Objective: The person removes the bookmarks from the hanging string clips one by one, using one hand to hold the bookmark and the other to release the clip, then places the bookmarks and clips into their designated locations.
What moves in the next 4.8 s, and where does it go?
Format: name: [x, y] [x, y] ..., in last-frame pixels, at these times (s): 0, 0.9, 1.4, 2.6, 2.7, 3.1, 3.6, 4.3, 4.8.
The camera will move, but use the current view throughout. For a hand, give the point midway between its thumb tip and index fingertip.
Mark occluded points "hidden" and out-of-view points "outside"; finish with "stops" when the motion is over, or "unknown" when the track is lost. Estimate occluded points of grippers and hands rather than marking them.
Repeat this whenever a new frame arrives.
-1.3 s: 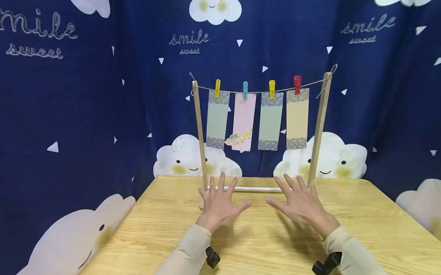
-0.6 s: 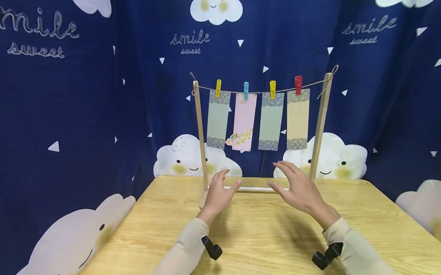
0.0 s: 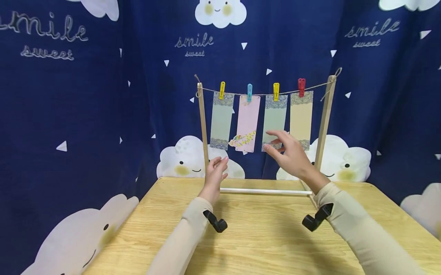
yellow clothespin: [222, 90] [222, 90] [222, 90] [221, 93] [221, 93] [225, 94] [229, 91] [231, 84] [234, 85]
left hand: [226, 157] [219, 147] [218, 146] [218, 147] [219, 147] [219, 147] [221, 146] [219, 147] [217, 149]
right hand: [267, 138] [253, 105] [237, 94] [223, 86] [223, 87] [230, 87] [236, 86] [240, 82] [242, 80]

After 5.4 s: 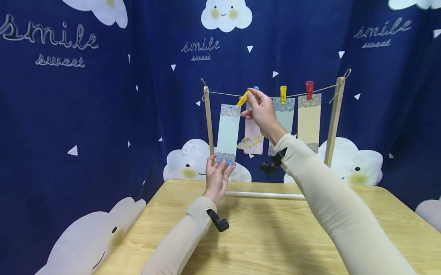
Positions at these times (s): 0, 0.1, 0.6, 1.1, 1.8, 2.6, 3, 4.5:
pale green bookmark with lace ends: [228, 134] [226, 135] [227, 141] [227, 155] [223, 176] [227, 204] [228, 214] [225, 220]
yellow clothespin: [243, 99] [245, 101] [253, 110] [256, 122] [263, 145] [282, 174] [290, 184] [294, 205]
left hand: [223, 157] [223, 157] [224, 166] [224, 180] [220, 199] [221, 215] [224, 222] [225, 235]
right hand: [250, 91] [251, 91] [258, 101] [261, 115] [267, 137] [285, 166] [293, 176] [292, 203]

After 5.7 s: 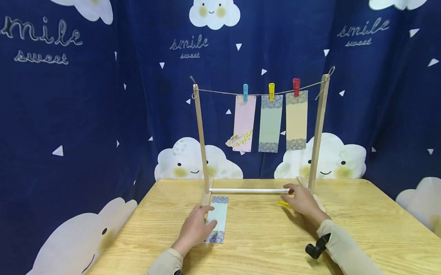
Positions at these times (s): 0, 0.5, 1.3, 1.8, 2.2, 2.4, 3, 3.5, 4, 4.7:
left hand: [218, 215] [220, 203] [222, 186] [224, 176] [225, 165] [226, 159] [228, 149] [235, 144] [241, 144] [240, 143]
right hand: [284, 191] [284, 177] [288, 153] [285, 140] [282, 127] [278, 121] [269, 102] [256, 90] [248, 83] [249, 90]

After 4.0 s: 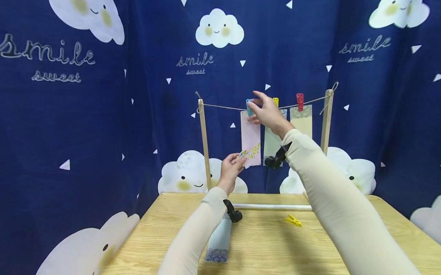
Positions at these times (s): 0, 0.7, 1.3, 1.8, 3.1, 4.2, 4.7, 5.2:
pink floral bookmark: [251, 138] [251, 140] [251, 139] [253, 139] [242, 151] [234, 173] [231, 189] [229, 203]
blue clothespin: [249, 108] [252, 110] [253, 108] [256, 102] [265, 120] [278, 154] [287, 172] [297, 193]
left hand: [246, 157] [244, 156] [243, 154] [246, 154] [234, 167] [227, 187] [223, 200] [221, 212]
right hand: [252, 97] [253, 104] [259, 103] [264, 98] [268, 111] [280, 147] [289, 165] [297, 184]

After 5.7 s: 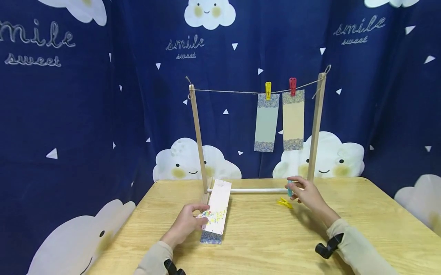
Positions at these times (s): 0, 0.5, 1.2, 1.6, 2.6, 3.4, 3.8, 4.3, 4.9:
pink floral bookmark: [218, 206] [214, 220] [216, 223] [217, 226] [215, 223] [216, 216] [217, 216] [218, 228] [218, 228]
blue clothespin: [290, 190] [297, 198] [298, 196] [296, 198] [296, 199] [297, 200] [296, 200] [299, 204] [299, 204]
left hand: [212, 214] [208, 225] [210, 226] [210, 232] [211, 234] [210, 235] [210, 234] [209, 229] [218, 208]
right hand: [289, 181] [295, 191] [296, 192] [295, 194] [294, 199] [295, 199] [294, 197] [301, 177] [298, 167]

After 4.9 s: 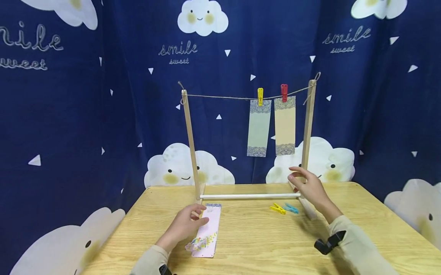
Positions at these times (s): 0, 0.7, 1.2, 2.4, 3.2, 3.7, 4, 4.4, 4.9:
left hand: [210, 214] [217, 188] [228, 170] [248, 147] [259, 147] stops
right hand: [291, 172] [290, 154] [285, 133] [276, 100] [265, 89] [262, 87] [261, 93] [265, 95] [269, 94]

